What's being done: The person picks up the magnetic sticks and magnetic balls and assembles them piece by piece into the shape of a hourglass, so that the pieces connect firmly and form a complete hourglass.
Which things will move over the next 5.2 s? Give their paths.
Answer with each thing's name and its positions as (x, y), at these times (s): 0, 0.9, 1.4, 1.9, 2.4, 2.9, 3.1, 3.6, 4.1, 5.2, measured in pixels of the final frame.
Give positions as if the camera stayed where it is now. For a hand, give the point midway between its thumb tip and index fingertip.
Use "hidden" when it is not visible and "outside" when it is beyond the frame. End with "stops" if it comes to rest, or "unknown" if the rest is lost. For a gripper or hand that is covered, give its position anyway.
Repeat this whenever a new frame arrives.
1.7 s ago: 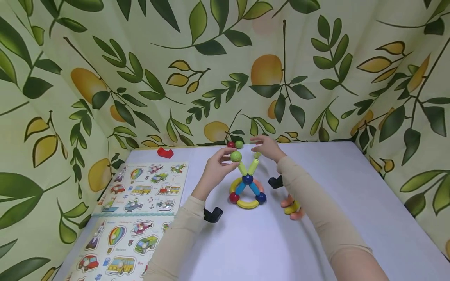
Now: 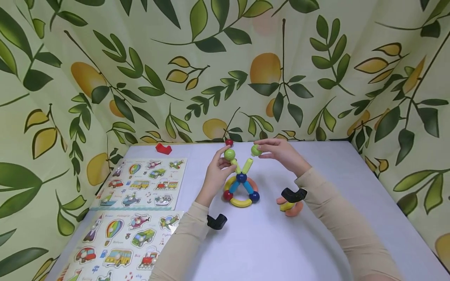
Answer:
pink curved magnetic stick: (281, 201) (281, 201) (281, 201) (281, 195) (271, 156) (258, 145) (252, 143) (242, 148) (242, 153) (244, 151)
left hand: (235, 156) (242, 168) (244, 168) (244, 169) (244, 168) (244, 168) (241, 164) (234, 156) (231, 156) (235, 151)
right hand: (257, 146) (257, 157) (259, 163) (281, 199) (271, 158) (258, 141) (252, 144) (245, 148) (245, 151) (255, 194)

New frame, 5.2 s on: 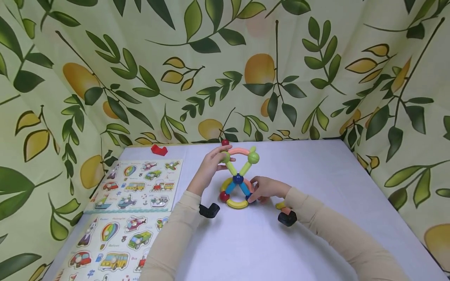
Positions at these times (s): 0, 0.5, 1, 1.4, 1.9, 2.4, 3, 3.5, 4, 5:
green magnetic ball: (253, 158) (244, 153) (244, 152) (244, 152) (243, 152) (236, 152) stops
pink curved magnetic stick: (240, 151) (230, 151) (230, 151) (229, 151) (229, 152) (223, 154) stops
light green straight magnetic stick: (253, 150) (253, 150) (249, 159) (245, 169) (242, 174) stops
red magnetic ball: (225, 143) (225, 143) (225, 143) (225, 143) (225, 143) (225, 143) (239, 150) (253, 157) (246, 163) (245, 163)
yellow curved magnetic stick: (281, 205) (281, 205) (281, 205) (281, 205) (281, 205) (281, 205) (281, 205) (281, 205) (281, 205) (262, 165)
left hand: (231, 150) (227, 156) (226, 156) (225, 155) (225, 156) stops

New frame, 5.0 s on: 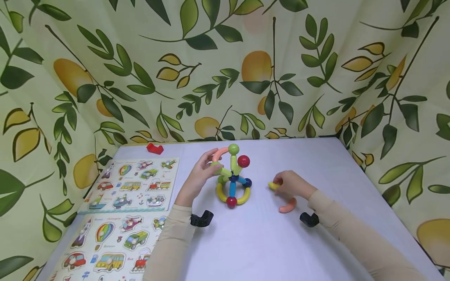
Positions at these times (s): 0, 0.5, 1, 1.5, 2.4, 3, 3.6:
magnetic stick-and-ball structure: (233, 179) (233, 179) (233, 179) (233, 178) (234, 177) (241, 176) (242, 177)
green magnetic ball: (233, 149) (233, 149) (234, 150) (233, 149) (226, 149) (225, 152) (225, 154)
pink curved magnetic stick: (220, 152) (220, 153) (220, 153) (219, 153) (214, 157) (219, 164) (221, 165)
light green straight magnetic stick: (238, 170) (239, 170) (240, 172) (241, 173) (241, 169) (245, 166) (247, 166)
red magnetic ball: (243, 162) (244, 162) (247, 167) (250, 168) (250, 162) (253, 156) (254, 156)
yellow curved magnetic stick: (259, 163) (253, 149) (247, 154) (247, 154) (241, 149) stops
pink curved magnetic stick: (289, 208) (289, 208) (289, 208) (289, 208) (290, 210) (291, 211) (270, 180)
left hand: (221, 158) (222, 158) (222, 158) (222, 158) (221, 184) (226, 189) (214, 158)

